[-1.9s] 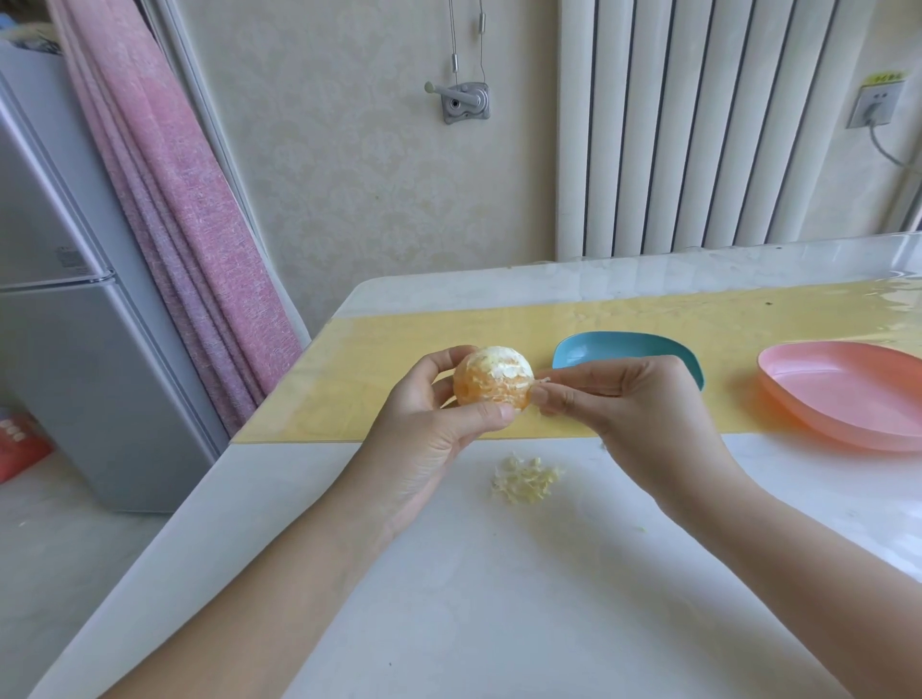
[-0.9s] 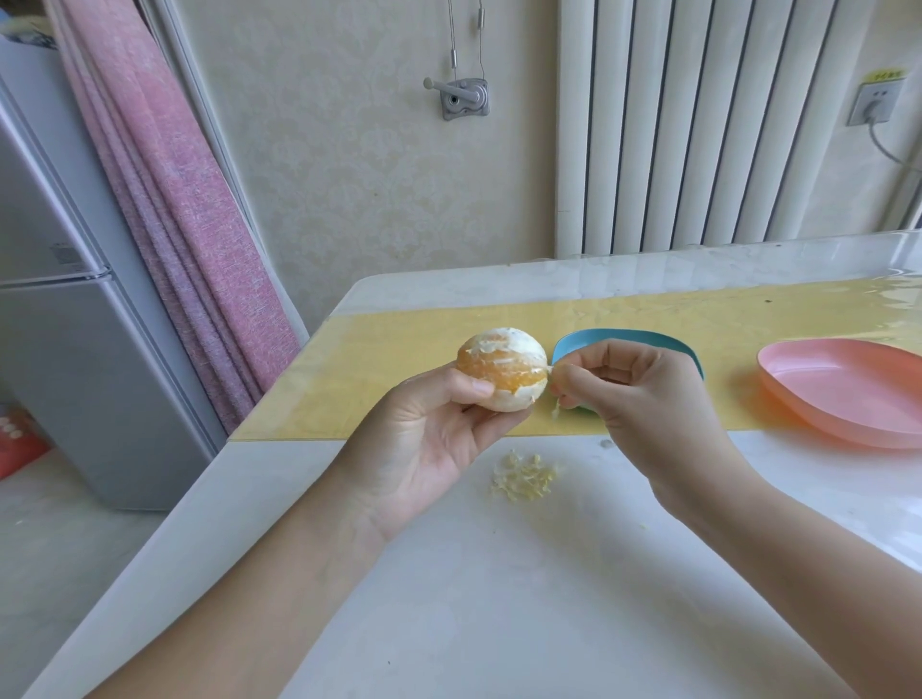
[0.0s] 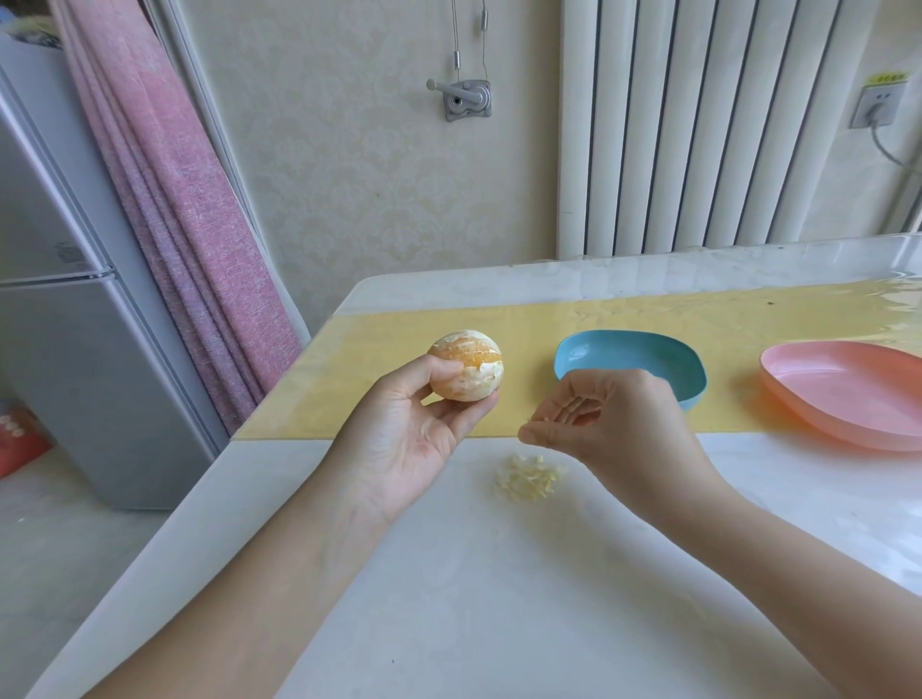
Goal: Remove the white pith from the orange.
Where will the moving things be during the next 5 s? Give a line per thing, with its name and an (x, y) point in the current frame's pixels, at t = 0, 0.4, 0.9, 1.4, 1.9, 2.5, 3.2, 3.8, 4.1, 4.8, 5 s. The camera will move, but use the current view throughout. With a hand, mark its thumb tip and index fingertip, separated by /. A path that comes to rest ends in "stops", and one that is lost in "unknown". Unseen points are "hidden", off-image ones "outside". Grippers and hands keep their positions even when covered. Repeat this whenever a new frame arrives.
peeled orange: (465, 365) (476, 360) (482, 380) (489, 392) (506, 395) (500, 382) (524, 397) (495, 375) (488, 375) stops
left hand: (473, 371)/(480, 357) (473, 360)/(480, 353) (512, 412)/(488, 359) (541, 432)/(494, 355) (563, 445)/(509, 363) (551, 426)/(503, 351) (560, 454)/(543, 362) (536, 421)/(499, 345) (533, 406)/(491, 343) (536, 416)/(497, 351) (544, 424)/(501, 353)
right hand: (518, 434)/(539, 434) (509, 445)/(532, 441) (533, 408)/(526, 403) (523, 394)/(520, 380) (551, 395)/(554, 399) (535, 378)/(527, 351) (558, 370)/(561, 383) (545, 357)/(564, 395) (525, 405)/(547, 407) (524, 399)/(541, 417) (537, 398)/(547, 399)

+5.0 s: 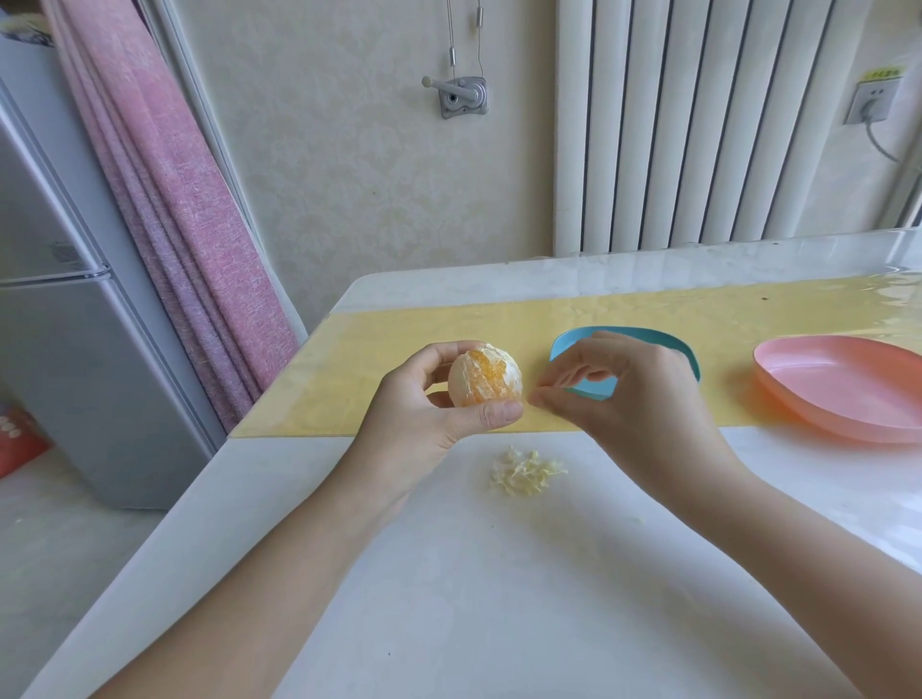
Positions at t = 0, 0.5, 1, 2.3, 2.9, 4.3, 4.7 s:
peeled orange: (486, 378) (492, 387) (484, 376) (485, 378) (502, 379) (508, 378) (478, 352)
left hand: (538, 419)/(495, 349) (542, 426)/(504, 356) (549, 419)/(496, 341) (570, 415)/(486, 340) (562, 421)/(512, 343) (554, 431)/(523, 342) (506, 398)/(486, 324)
right hand: (531, 394)/(541, 394) (529, 396)/(525, 392) (524, 391)/(521, 379) (530, 383)/(525, 380) (550, 390)/(547, 386) (551, 364)/(552, 375) (558, 346)/(541, 377)

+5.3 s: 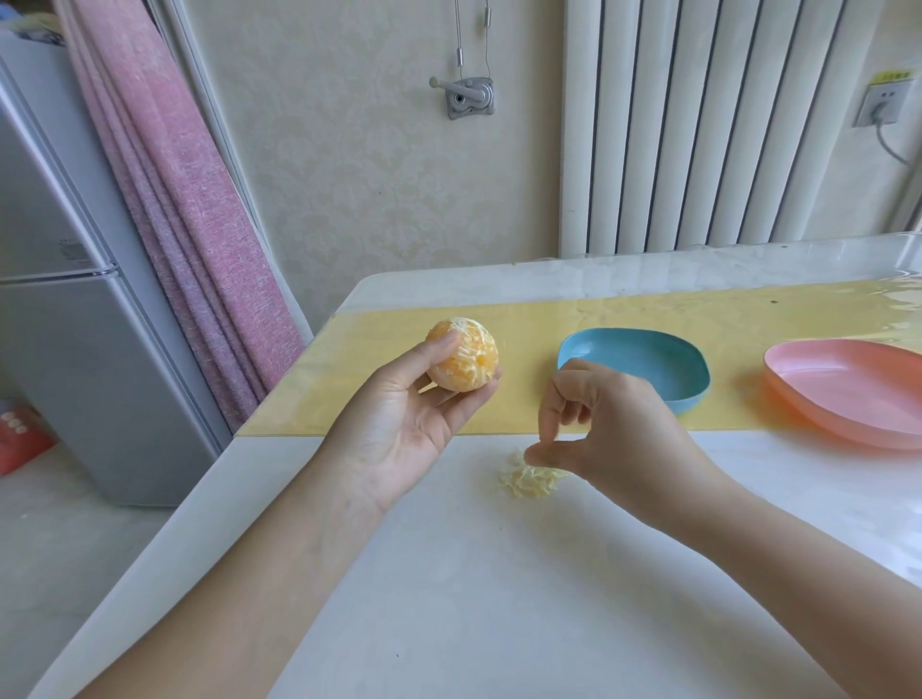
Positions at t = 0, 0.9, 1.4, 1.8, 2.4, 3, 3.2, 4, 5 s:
peeled orange: (461, 355) (461, 365) (479, 354) (508, 357) (516, 356) (513, 343) (507, 345) (507, 343) (531, 349)
left hand: (465, 344)/(472, 340) (448, 338)/(476, 347) (473, 363)/(492, 349) (507, 371)/(522, 349) (534, 398)/(532, 353) (549, 397)/(511, 327) (548, 395)/(516, 316) (549, 399)/(522, 310) (559, 407)/(530, 324)
right hand: (522, 458)/(546, 443) (545, 440)/(527, 426) (521, 400)/(537, 393) (547, 364)/(545, 339) (554, 358)/(550, 357) (559, 352)/(561, 319) (556, 357)/(552, 318) (551, 359)/(556, 340) (590, 345)/(591, 350)

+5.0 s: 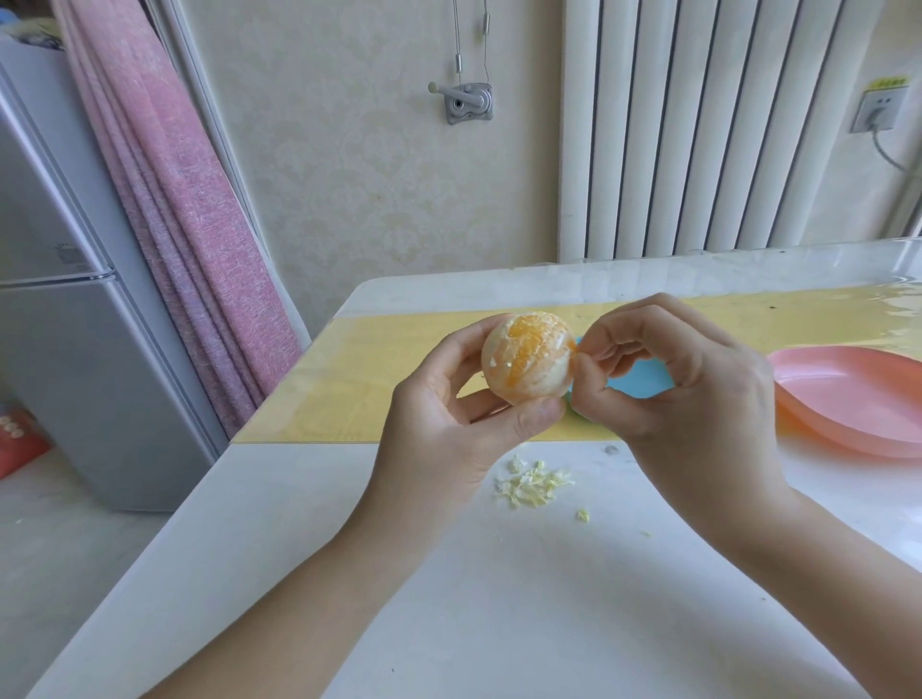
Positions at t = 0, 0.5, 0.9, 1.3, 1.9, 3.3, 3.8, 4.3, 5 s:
peeled orange: (529, 357) (499, 353) (488, 356) (484, 353) (484, 368) (499, 380) (507, 375) (507, 374) (520, 371)
left hand: (557, 416)/(527, 331) (558, 396)/(489, 330) (519, 406)/(485, 336) (516, 391)/(485, 348) (524, 423)/(491, 344) (567, 427)/(485, 358) (569, 433)/(494, 353) (565, 429)/(499, 355) (558, 425)/(520, 359)
right hand: (588, 354)/(588, 359) (557, 381)/(566, 381) (588, 359)/(551, 376) (543, 393)/(531, 415) (569, 381)/(537, 389) (549, 384)/(541, 385) (556, 376)/(551, 378) (553, 368)/(550, 367) (568, 362)/(573, 369)

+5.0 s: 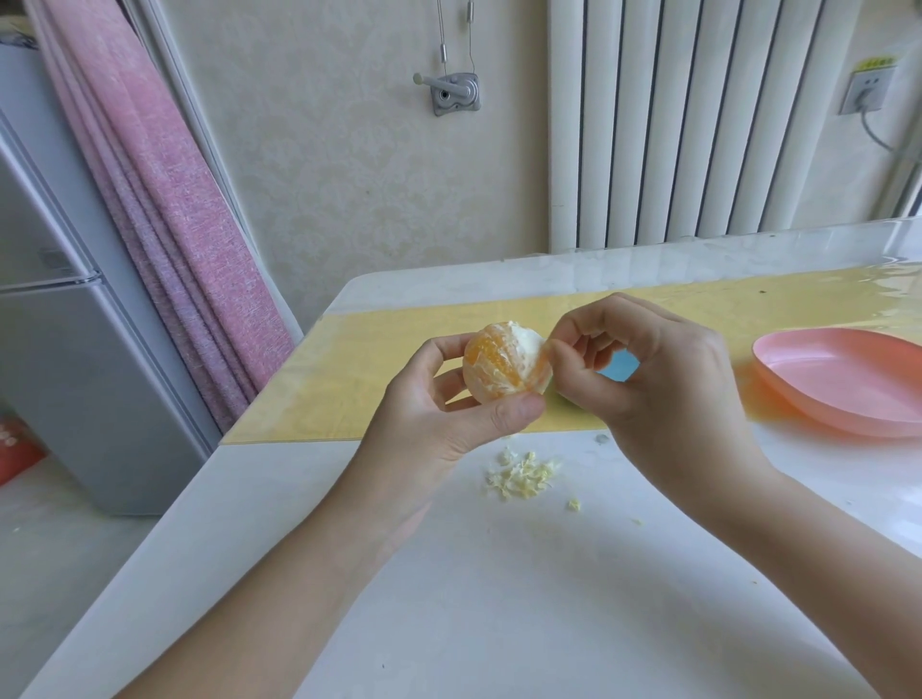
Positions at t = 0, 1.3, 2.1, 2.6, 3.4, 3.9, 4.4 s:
peeled orange: (506, 362) (493, 360) (512, 366) (466, 358) (469, 365) (479, 372) (484, 381)
left hand: (543, 415)/(506, 349) (531, 419)/(496, 327) (535, 432)/(517, 337) (491, 397)/(473, 342) (499, 392)/(468, 349) (520, 406)/(475, 360) (554, 415)/(470, 358)
right hand: (553, 351)/(558, 357) (530, 365)/(580, 359) (560, 352)/(581, 343) (519, 405)/(561, 407) (515, 436)/(552, 424) (545, 368)/(515, 366) (528, 386)/(520, 387)

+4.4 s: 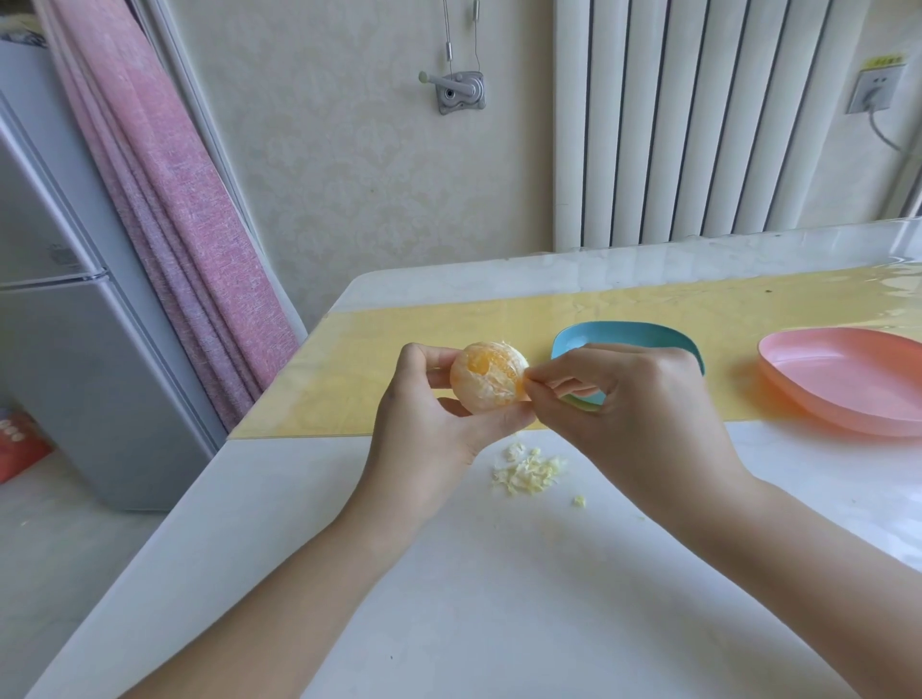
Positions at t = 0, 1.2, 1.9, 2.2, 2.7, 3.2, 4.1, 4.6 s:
peeled orange: (491, 378) (495, 369) (498, 356) (495, 350) (502, 367) (513, 361) (514, 369) (520, 362)
left hand: (561, 411)/(477, 355) (571, 411)/(478, 344) (547, 404)/(489, 334) (547, 402)/(490, 326) (568, 424)/(491, 342) (557, 419)/(510, 332) (556, 424)/(508, 347) (552, 421)/(522, 335)
right hand: (534, 383)/(526, 384) (545, 367)/(535, 367) (546, 352)/(538, 355) (541, 353)/(530, 338) (553, 356)/(558, 367) (563, 367)/(562, 369) (552, 341)/(545, 343) (556, 339)/(560, 350)

